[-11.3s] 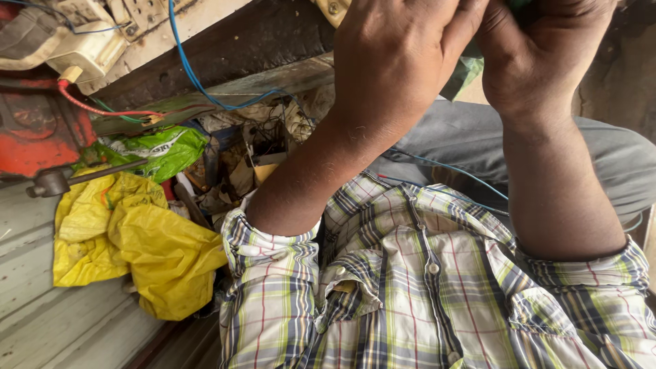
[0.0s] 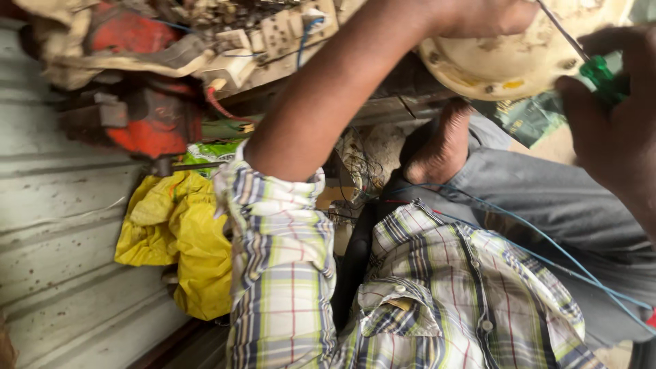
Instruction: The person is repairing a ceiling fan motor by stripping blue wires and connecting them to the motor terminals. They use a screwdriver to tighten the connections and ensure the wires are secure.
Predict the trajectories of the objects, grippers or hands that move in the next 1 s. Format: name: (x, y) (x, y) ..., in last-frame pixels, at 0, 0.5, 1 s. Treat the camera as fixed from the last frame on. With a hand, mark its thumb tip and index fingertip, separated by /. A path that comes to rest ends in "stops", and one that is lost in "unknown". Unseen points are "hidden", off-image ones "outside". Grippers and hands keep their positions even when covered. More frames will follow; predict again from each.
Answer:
cream ceiling fan motor: hidden (513, 16) (506, 33)
green-handled screwdriver: (591, 65) (556, 27) (550, 29)
right hand: (568, 87)/(589, 56) (552, 67)/(552, 40) (575, 70)/(564, 44)

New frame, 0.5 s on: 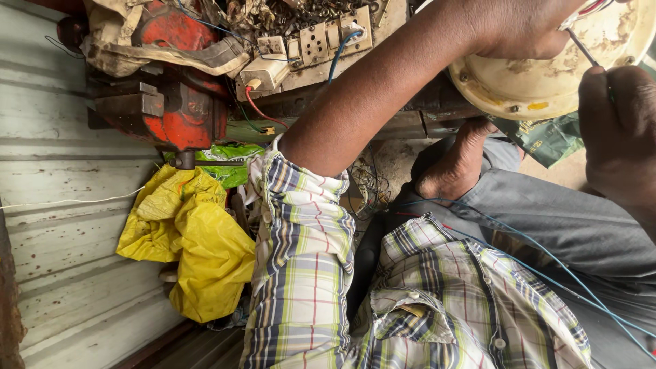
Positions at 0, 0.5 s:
cream ceiling fan motor: (548, 51) (542, 66)
left hand: (562, 29)/(593, 3) (553, 47)/(573, 17)
right hand: (588, 103)/(592, 77) (612, 107)/(606, 82)

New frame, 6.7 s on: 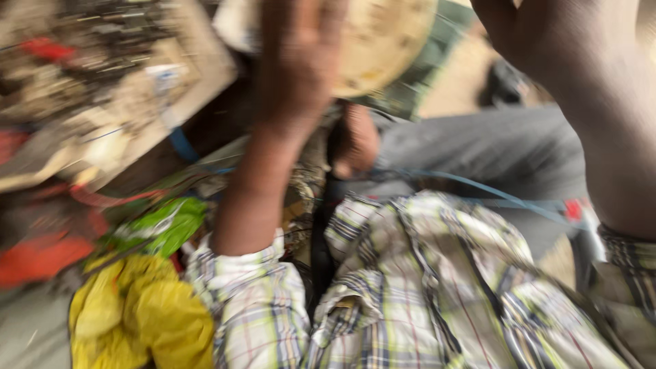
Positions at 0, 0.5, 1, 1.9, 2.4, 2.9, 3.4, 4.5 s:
cream ceiling fan motor: (374, 36) (355, 12) (352, 3) (269, 27) (269, 27) (269, 27) (269, 27) (324, 18)
pair of blue test wires: (492, 195) (492, 195) (532, 211) (452, 178) (411, 168) (334, 162) (373, 166) (424, 147)
left hand: (329, 19)/outside (312, 14)/outside (318, 13)/outside (439, 123)/(455, 125) (394, 150)/(398, 131) (364, 138)/(360, 113) (214, 80)/(139, 59) outside

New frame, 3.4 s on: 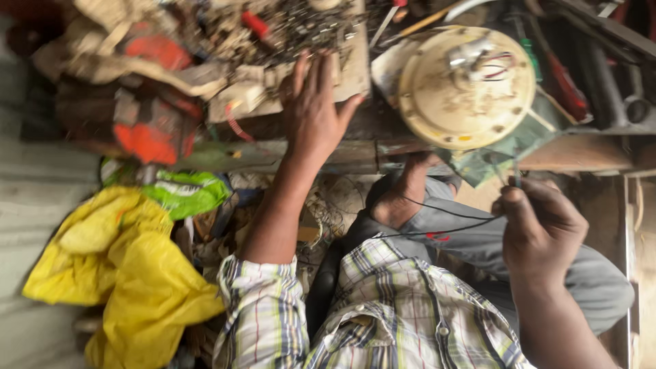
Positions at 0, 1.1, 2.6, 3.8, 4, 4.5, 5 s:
cream ceiling fan motor: (466, 87) (492, 104) (510, 112) (507, 114) (505, 116) (496, 118) (470, 146)
pair of blue test wires: (487, 215) (531, 224) (520, 193) (532, 203) (532, 204) (525, 210) (505, 230)
left hand: (362, 96)/(326, 52) (506, 80)/(506, 64) (523, 87)/(514, 73) (470, 119)/(496, 72) (470, 122)/(496, 79) (459, 127)/(490, 85) (433, 160)/(464, 111)
right hand: (513, 192)/(511, 188) (540, 178)/(550, 172) (545, 116)/(559, 113) (550, 122)/(556, 119) (550, 121)/(550, 120) (546, 122)/(549, 123) (516, 148)/(525, 149)

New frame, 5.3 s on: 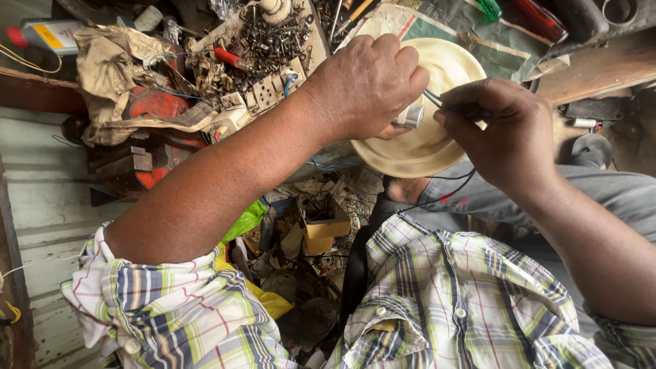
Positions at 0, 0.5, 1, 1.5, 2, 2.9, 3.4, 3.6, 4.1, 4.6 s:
cream ceiling fan motor: (417, 110) (414, 123) (418, 121) (420, 119) (426, 120) (436, 121) stops
pair of blue test wires: (466, 176) (469, 174) (470, 173) (470, 173) (470, 166) (484, 170) (481, 172) (480, 170) (479, 174) (476, 178)
left hand: (399, 132)/(400, 79) (396, 142)/(395, 97) (401, 141)/(401, 96) (401, 140)/(400, 94) unknown
right hand: (439, 116)/(448, 104) (442, 108)/(446, 104) (448, 105)/(453, 109) (448, 104)/(456, 109) (466, 100)/(468, 101) (464, 107)/(474, 108) (463, 108)/(469, 110) (464, 106)/(471, 114) (462, 110)/(464, 112) (463, 108)/(470, 115)

